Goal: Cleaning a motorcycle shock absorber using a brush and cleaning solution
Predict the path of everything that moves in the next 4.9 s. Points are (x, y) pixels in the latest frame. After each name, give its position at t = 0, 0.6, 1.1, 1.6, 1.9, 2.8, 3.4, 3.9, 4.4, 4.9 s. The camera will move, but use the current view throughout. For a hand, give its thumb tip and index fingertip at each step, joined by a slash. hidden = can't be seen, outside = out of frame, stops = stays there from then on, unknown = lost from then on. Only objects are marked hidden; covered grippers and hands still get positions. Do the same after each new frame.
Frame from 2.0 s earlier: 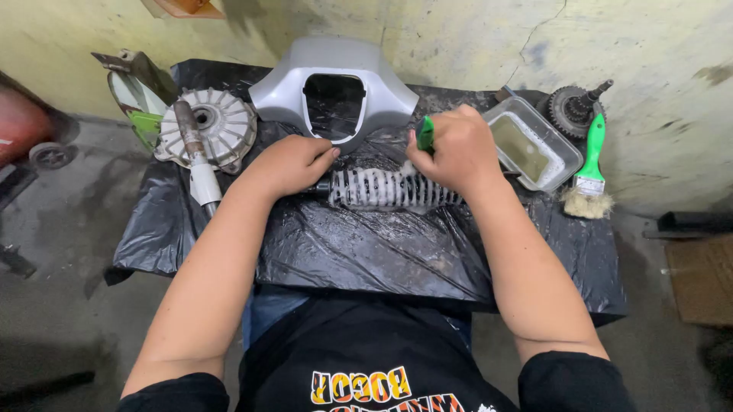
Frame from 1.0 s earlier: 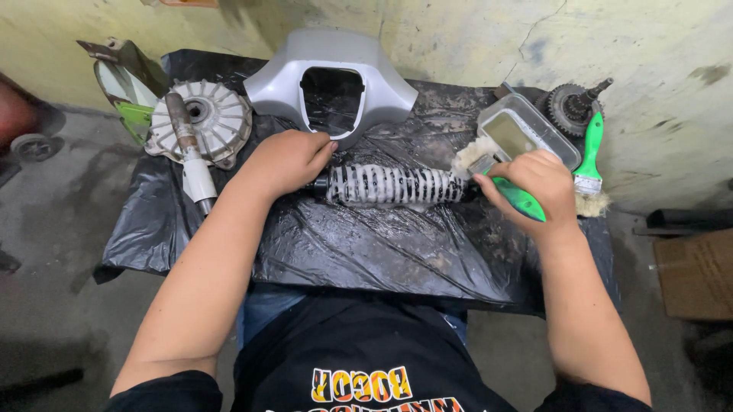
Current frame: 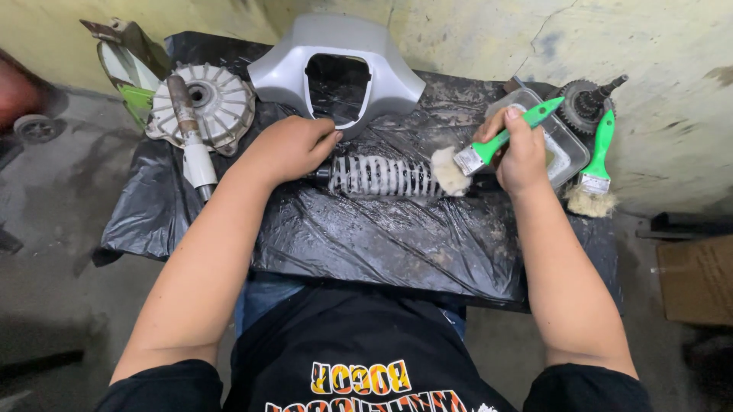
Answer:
green-handled paintbrush: (490, 148) (480, 146) (479, 141) (478, 139) (477, 141) (469, 142) (453, 143) (394, 161) (395, 179) (465, 163)
left hand: (338, 132)/(325, 146) (340, 134)/(327, 150) (340, 132)/(319, 141) (322, 105)/(297, 110) (300, 99)/(284, 109) (310, 148)/(322, 133) (307, 177)/(315, 161) stops
right hand: (509, 106)/(483, 138) (491, 117)/(472, 139) (488, 113)/(470, 133) (487, 115)/(468, 132) (499, 116)/(469, 132) (481, 122)/(477, 129) (480, 132)/(457, 135) (404, 177)/(400, 159) (416, 186)/(403, 174) (493, 133)/(470, 152)

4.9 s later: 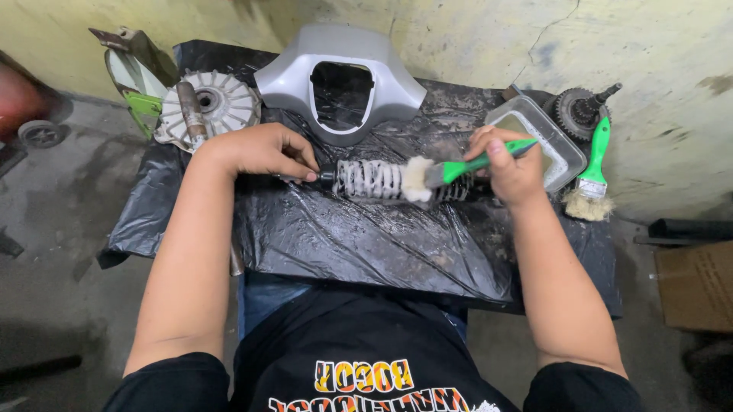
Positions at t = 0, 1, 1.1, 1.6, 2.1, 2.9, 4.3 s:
green-handled paintbrush: (465, 167) (502, 155) (510, 155) (448, 157) (498, 159) (492, 170) (454, 184)
right hand: (492, 139)/(470, 157) (538, 122)/(513, 147) (551, 120)/(522, 145) (464, 155)/(456, 152) (534, 135)/(506, 153) (489, 153)/(485, 173) (444, 181)/(443, 184)

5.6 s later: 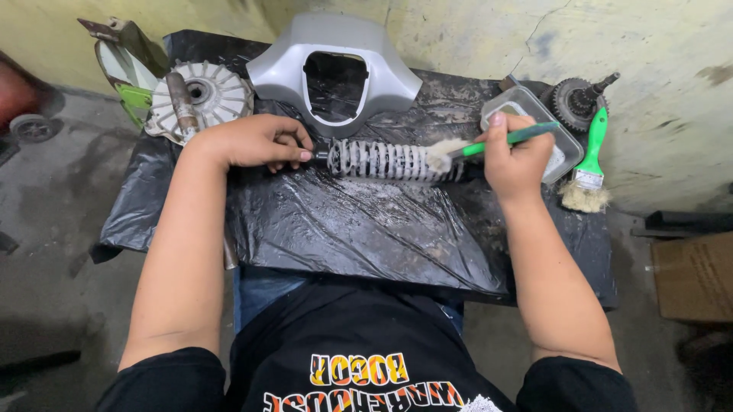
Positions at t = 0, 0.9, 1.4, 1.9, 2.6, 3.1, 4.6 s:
green-handled paintbrush: (487, 145) (490, 151) (423, 171) (439, 167) (486, 154) (479, 163) (476, 159)
right hand: (497, 117)/(482, 141) (492, 128)/(503, 158) (421, 180)/(414, 165) (432, 165)/(432, 164) (489, 122)/(478, 153) (463, 165)/(471, 160) (460, 143)/(452, 145)

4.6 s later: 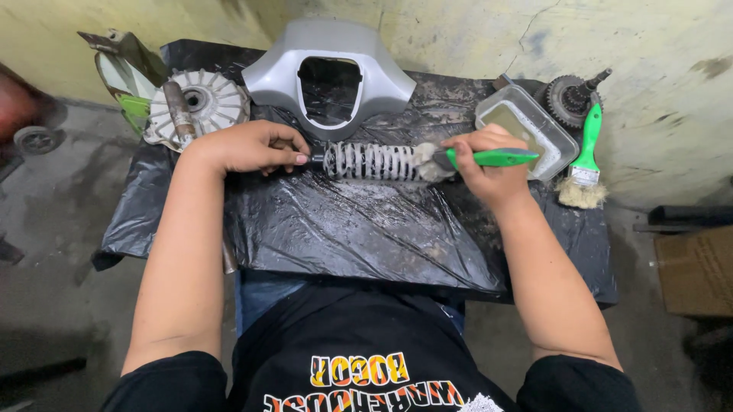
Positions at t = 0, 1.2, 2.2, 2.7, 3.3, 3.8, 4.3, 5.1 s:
green-handled paintbrush: (470, 159) (440, 176) (479, 162) (468, 172) (489, 154) (492, 159) (499, 146) (409, 186)
right hand: (453, 144)/(446, 146) (422, 168)/(416, 164) (464, 142)/(460, 154) (445, 161)/(443, 175) (476, 130)/(464, 152) (477, 132)/(468, 167) (491, 117)/(474, 144) (400, 197)/(390, 169)

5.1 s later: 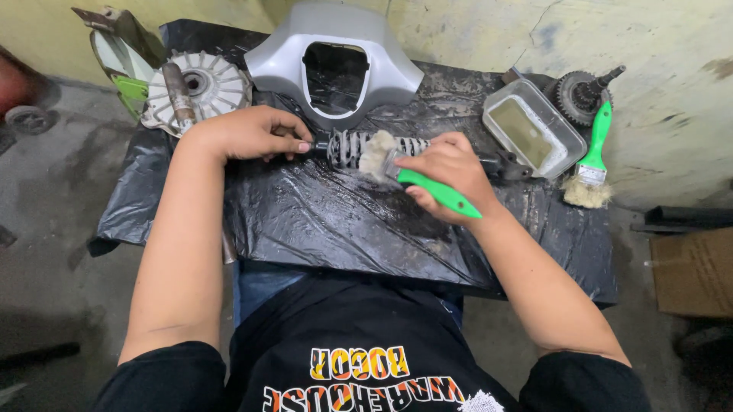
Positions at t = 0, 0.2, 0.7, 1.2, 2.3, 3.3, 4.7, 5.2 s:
green-handled paintbrush: (416, 180) (382, 189) (387, 176) (380, 180) (424, 166) (464, 147) (471, 140) (423, 157)
right hand: (406, 190)/(397, 161) (375, 207)/(368, 176) (379, 182)/(371, 153) (374, 192)/(369, 165) (412, 163)/(426, 157) (460, 138)/(466, 148) (459, 143)/(462, 131) (420, 157)/(415, 149)

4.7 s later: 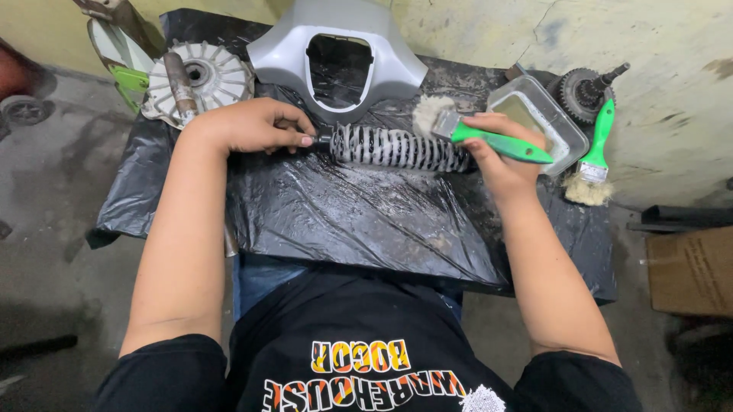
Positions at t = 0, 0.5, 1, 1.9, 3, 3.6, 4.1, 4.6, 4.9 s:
green-handled paintbrush: (476, 136) (428, 153) (404, 170) (383, 172) (379, 137) (379, 126) (371, 131) (377, 140) (365, 160)
right hand: (464, 139)/(467, 126) (425, 152)/(420, 144) (405, 168)/(396, 159) (382, 176)/(376, 164) (369, 132)/(378, 140) (382, 115)/(384, 130) (360, 120)/(375, 133) (364, 119)/(383, 143) (346, 142)/(371, 158)

